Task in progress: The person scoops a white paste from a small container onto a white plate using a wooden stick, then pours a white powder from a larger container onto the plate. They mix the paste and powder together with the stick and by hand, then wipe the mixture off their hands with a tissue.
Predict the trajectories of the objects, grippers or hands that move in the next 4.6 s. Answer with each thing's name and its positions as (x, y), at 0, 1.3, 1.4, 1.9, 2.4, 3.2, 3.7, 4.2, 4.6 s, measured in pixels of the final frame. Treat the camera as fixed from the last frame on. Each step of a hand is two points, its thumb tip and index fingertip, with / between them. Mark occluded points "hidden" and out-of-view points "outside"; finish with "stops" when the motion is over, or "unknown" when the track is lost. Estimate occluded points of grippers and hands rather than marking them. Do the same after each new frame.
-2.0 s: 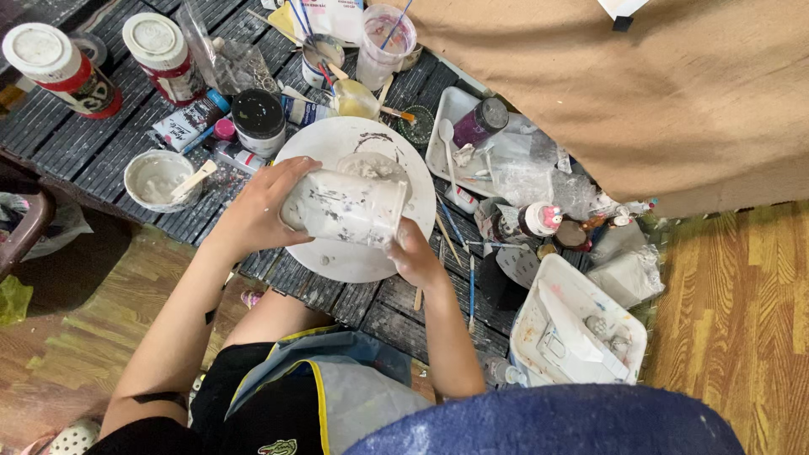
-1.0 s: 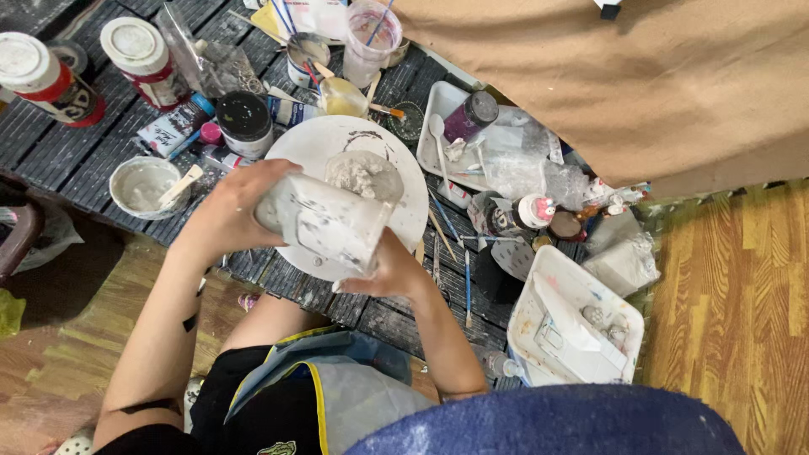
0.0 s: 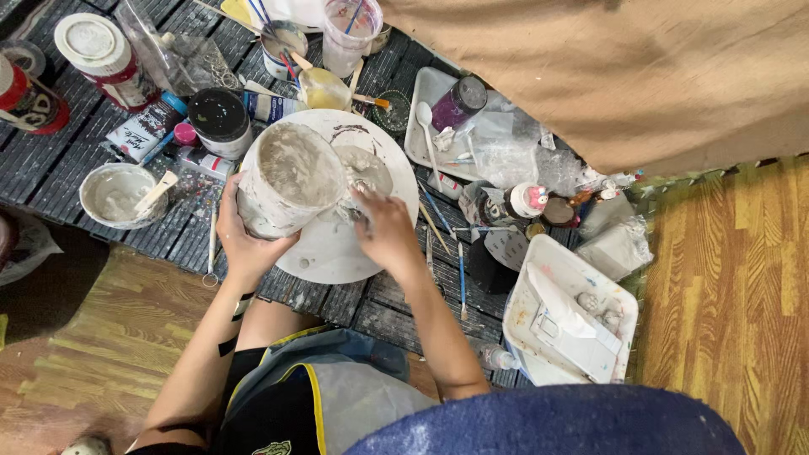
paste-smeared tall plastic cup: (289, 181) (274, 187) (282, 180) (294, 231) (336, 203) (353, 205) (367, 207) (362, 208) (376, 206)
left hand: (302, 223)/(249, 170) (300, 230)/(239, 172) (293, 225)/(243, 165) (288, 215)/(255, 174) (318, 219)/(286, 166) (322, 231)/(287, 173) (313, 223)/(305, 190) (317, 222)/(308, 193) (297, 208)/(293, 176)
right hand: (360, 219)/(356, 185) (400, 247)/(383, 219) (401, 249)/(385, 222) (398, 247)/(400, 216) (331, 273)/(357, 244) (410, 223)/(400, 221) (429, 218)/(417, 224) (425, 222)/(418, 219) (438, 217)/(428, 211)

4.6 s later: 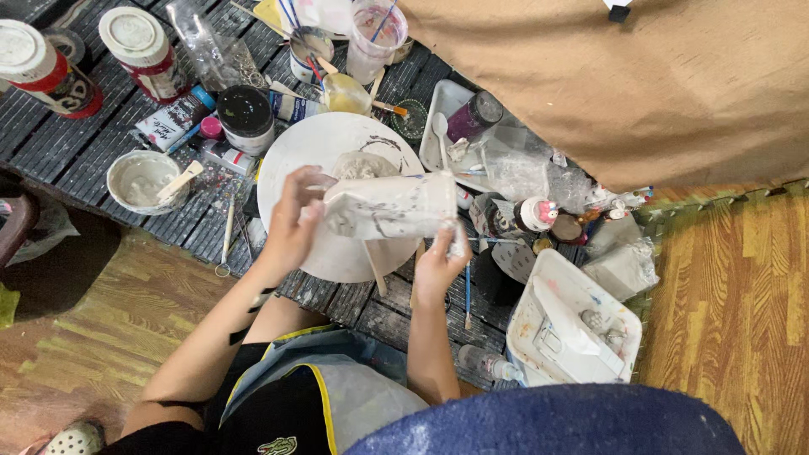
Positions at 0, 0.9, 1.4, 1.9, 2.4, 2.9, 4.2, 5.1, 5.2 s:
paste-smeared tall plastic cup: (392, 207) (433, 197) (424, 198) (417, 189) (398, 187) (395, 187) (456, 48) (433, 49) (427, 50)
left hand: (318, 203)/(317, 172) (329, 208)/(343, 198) (393, 243)/(390, 185) (410, 240)/(395, 182) (399, 223)/(403, 158) (379, 190)/(395, 151) (342, 227)/(333, 194) (337, 218)/(328, 186) (337, 217)/(326, 185)
right hand: (451, 223)/(442, 216) (479, 200)/(460, 178) (436, 206)/(424, 186) (419, 204)/(405, 179) (414, 202)/(398, 191) (413, 204)/(395, 191) (455, 56)/(461, 53) (444, 71)/(452, 52) (442, 73)/(460, 42)

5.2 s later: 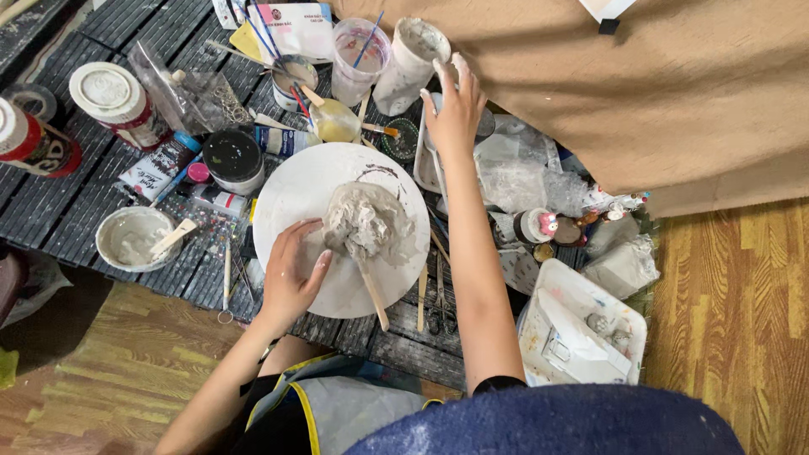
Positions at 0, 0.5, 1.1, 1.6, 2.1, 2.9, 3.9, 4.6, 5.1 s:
left hand: (329, 255)/(316, 224) (315, 251)/(300, 219) (330, 317)/(317, 305) (286, 275)/(277, 265) (295, 262)/(264, 227) (277, 232)/(254, 197) (272, 223)/(259, 190) (227, 277)/(197, 252) (214, 268)/(191, 259)
right hand: (425, 93)/(440, 61) (379, 244)/(363, 221) (359, 273)/(361, 244) (445, 262)/(404, 238) (398, 245)/(398, 217) (422, 256)/(420, 247) (418, 228)/(439, 221) (412, 259)/(423, 253) (282, 269)/(283, 235)

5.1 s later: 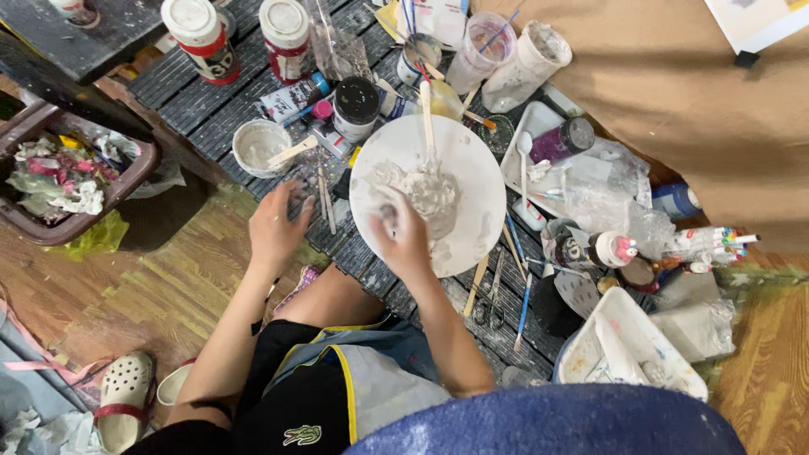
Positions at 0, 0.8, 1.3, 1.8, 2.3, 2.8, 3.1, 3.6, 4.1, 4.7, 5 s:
wooden mixing stick: (427, 124) (427, 124) (461, 126) (493, 138) (450, 185) (449, 218) (404, 191) (449, 191) (463, 170) (442, 169) (434, 154)
flat wooden stick: (292, 152) (432, 195) (464, 245) (452, 230) (457, 225) (447, 217) (441, 219) (455, 191) (463, 197) (453, 223) (477, 236)
lump of grey-white paste: (426, 200) (426, 200) (426, 200) (425, 197) (427, 198) (423, 196) (417, 198) (427, 204) (433, 221) (428, 209) (425, 202)
left hand: (310, 202)/(296, 187) (320, 183)/(270, 146) (450, 105)/(434, 62) (428, 140)/(426, 148) (409, 185)/(409, 200) (410, 228)/(406, 232) (367, 187)/(375, 200) (417, 192)/(414, 202) (440, 171)/(433, 175) (424, 170)/(417, 176) (416, 153)/(411, 167)
right hand: (368, 217)/(379, 188) (455, 209)/(463, 199) (481, 258)/(478, 251) (460, 241)/(455, 234) (463, 220)/(455, 220) (462, 229)/(453, 228) (453, 225)/(445, 227) (470, 201)/(461, 195) (485, 197)/(464, 199) (458, 227)/(451, 218) (508, 246)/(492, 251)

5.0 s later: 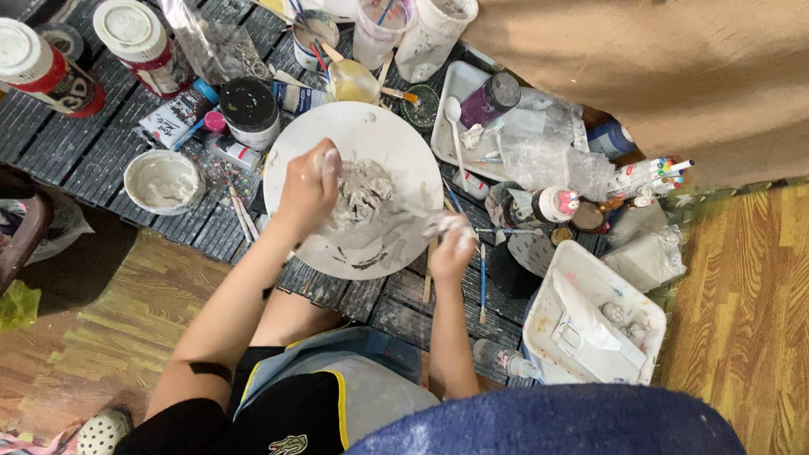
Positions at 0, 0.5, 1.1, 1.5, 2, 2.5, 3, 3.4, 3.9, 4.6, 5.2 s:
wooden mixing stick: (324, 164) (300, 153) (314, 144) (305, 149) (331, 140) (341, 193) (311, 190) (300, 189) (331, 205) (314, 193) (260, 190)
flat wooden stick: (423, 217) (392, 205) (359, 250) (404, 204) (396, 210) (389, 200) (386, 253) (399, 203) (404, 230) (390, 220) (365, 220)
lump of grey-white paste: (360, 197) (343, 208) (347, 207) (343, 208) (349, 210) (365, 205) (358, 206) (350, 211) (356, 208) (350, 217) (334, 211)
left hand: (333, 151)/(332, 166) (300, 133)/(309, 160) (328, 127)/(321, 156) (285, 107)/(295, 137) (344, 130)/(336, 154) (349, 184)/(344, 194) (323, 174)/(322, 194) (279, 177)/(295, 196) (342, 195)/(341, 212) (327, 181)/(323, 188) (262, 171)/(274, 199)
right hand: (456, 221)/(441, 229) (421, 209)/(404, 215) (363, 247)/(351, 251) (437, 204)/(419, 200) (413, 215)/(394, 215) (416, 197)/(399, 201) (390, 256)/(380, 253) (414, 207)/(395, 212) (428, 233)/(409, 237) (402, 221)/(391, 215) (365, 211)/(362, 199)

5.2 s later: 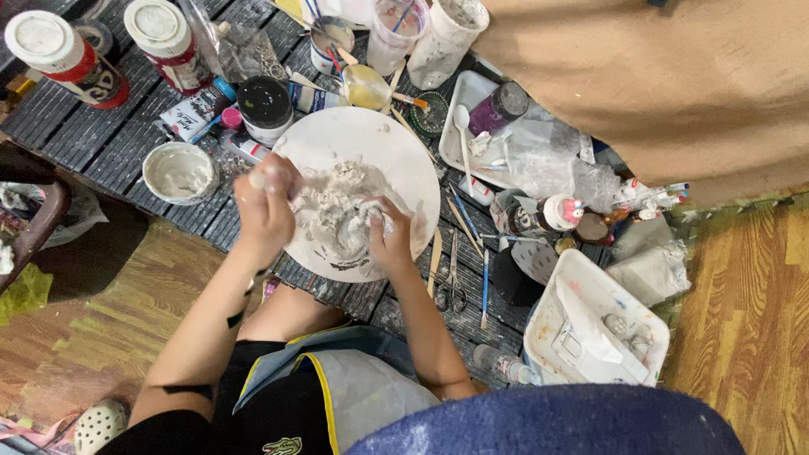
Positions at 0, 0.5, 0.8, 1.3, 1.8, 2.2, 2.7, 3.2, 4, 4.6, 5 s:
wooden mixing stick: (272, 183) (322, 214) (312, 210) (298, 196) (304, 202) (297, 192) (307, 201) (322, 237) (277, 227) (300, 242) (306, 236)
flat wooden stick: (373, 217) (396, 236) (384, 200) (440, 204) (386, 238) (420, 212) (413, 225) (390, 234) (411, 230) (407, 245) (437, 255)
lump of grey-white paste: (343, 207) (370, 205) (362, 210) (360, 207) (361, 209) (362, 211) (362, 212) (360, 206) (355, 207) (362, 207) (370, 203)
left hand: (274, 164)/(285, 193) (333, 205)/(330, 215) (323, 196)/(327, 212) (306, 180)/(314, 200) (314, 187)/(318, 203) (302, 177)/(314, 199) (316, 188)/(319, 204) (335, 223)/(328, 232) (266, 223)/(288, 224) (291, 254)/(302, 252) (296, 251)/(308, 242)
right hand: (373, 208)/(370, 196) (402, 238)/(392, 232) (405, 213)/(387, 207) (483, 213)/(457, 212) (392, 235)/(379, 234) (441, 211)/(427, 219) (440, 231)/(421, 230) (410, 240)/(393, 245) (443, 238)/(424, 238) (439, 248)/(420, 244) (467, 267)/(443, 266)

